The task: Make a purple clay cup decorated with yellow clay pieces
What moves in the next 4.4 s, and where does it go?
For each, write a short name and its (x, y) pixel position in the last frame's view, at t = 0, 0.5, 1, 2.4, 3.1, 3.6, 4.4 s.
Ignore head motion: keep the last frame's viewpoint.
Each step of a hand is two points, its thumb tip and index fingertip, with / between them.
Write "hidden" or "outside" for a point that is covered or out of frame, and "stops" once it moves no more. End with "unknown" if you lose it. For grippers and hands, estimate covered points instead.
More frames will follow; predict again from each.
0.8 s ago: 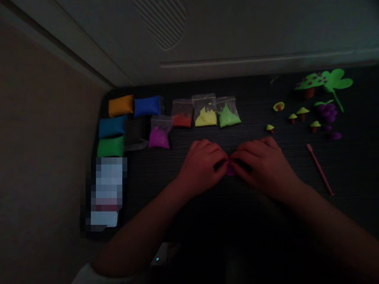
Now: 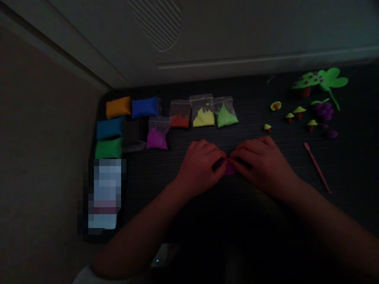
purple clay cup piece: (230, 166) (230, 160) (229, 157) (231, 163) (232, 160) (232, 158) (233, 155)
left hand: (226, 162)/(224, 161) (228, 160)/(226, 153) (229, 160)/(227, 155) (232, 158)/(233, 150) (233, 155)/(232, 149) stops
right hand: (233, 161)/(231, 158) (234, 156)/(233, 153) (234, 156)/(232, 152) (238, 156)/(240, 150) stops

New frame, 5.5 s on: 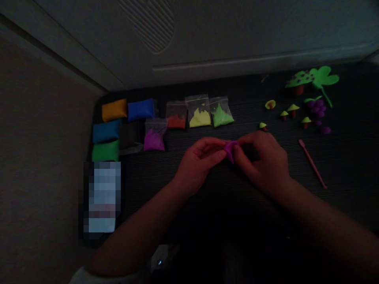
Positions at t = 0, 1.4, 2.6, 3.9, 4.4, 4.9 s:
purple clay cup piece: (230, 151) (227, 160) (226, 161) stops
left hand: (227, 153)/(225, 145) (224, 156)/(225, 155) (223, 159)/(221, 155) (220, 158)/(217, 158) (219, 160)/(215, 160) (220, 162)/(215, 160)
right hand: (235, 149)/(237, 146) (231, 157)/(230, 155) (231, 157)/(227, 154) (229, 160)/(230, 158) (226, 161)/(231, 157) (226, 162)/(230, 157)

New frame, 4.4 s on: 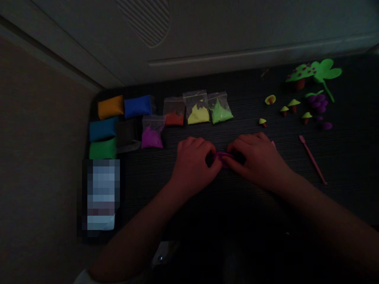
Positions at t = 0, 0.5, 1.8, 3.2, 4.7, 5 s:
left hand: (218, 157)/(214, 157) (219, 159)/(214, 157) (217, 152)/(212, 155) (219, 163)/(220, 161) stops
right hand: (225, 158)/(230, 154) (225, 159)/(229, 154) (226, 164)/(224, 162) (228, 164)/(226, 161) stops

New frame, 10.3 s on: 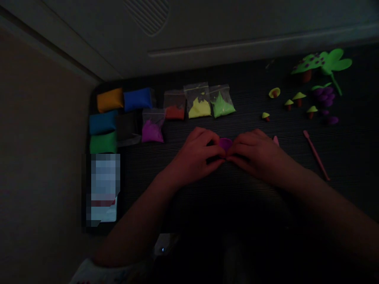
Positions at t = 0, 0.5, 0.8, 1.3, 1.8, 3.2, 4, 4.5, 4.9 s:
left hand: (222, 159)/(224, 156) (223, 160)/(224, 156) (221, 158)/(224, 157) (221, 159)/(224, 155) (222, 158)/(225, 156) (222, 158)/(224, 149) (222, 152)/(223, 143) (220, 147)/(217, 145) (221, 146)/(217, 145)
right hand: (232, 159)/(229, 156) (233, 159)/(230, 157) (235, 159)/(231, 157) (237, 158)/(231, 154) (234, 159)/(230, 154) (236, 155)/(229, 150) (235, 154)/(225, 143) (234, 157)/(224, 146) (234, 160)/(226, 146)

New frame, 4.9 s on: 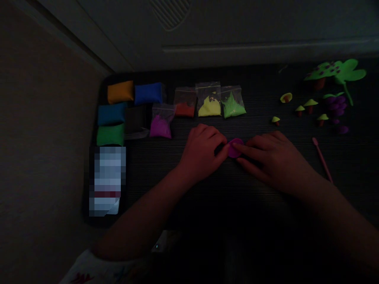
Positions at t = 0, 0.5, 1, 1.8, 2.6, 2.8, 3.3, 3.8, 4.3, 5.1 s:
left hand: (230, 147)/(225, 145) (230, 146)/(225, 145) (230, 145)/(225, 146) (230, 146)/(225, 145) (230, 145)/(224, 146) (230, 145)/(224, 146) (230, 145)/(225, 147) (230, 146)/(224, 147) (230, 145)/(224, 147) (231, 156)/(233, 152)
right hand: (242, 161)/(234, 147) (244, 162)/(236, 146) (241, 163)/(235, 146) (240, 165)/(234, 147) (237, 168)/(232, 151) (238, 170)/(231, 151) (238, 171)/(230, 153) (237, 170)/(230, 155) (237, 171)/(229, 158) (241, 160)/(236, 157)

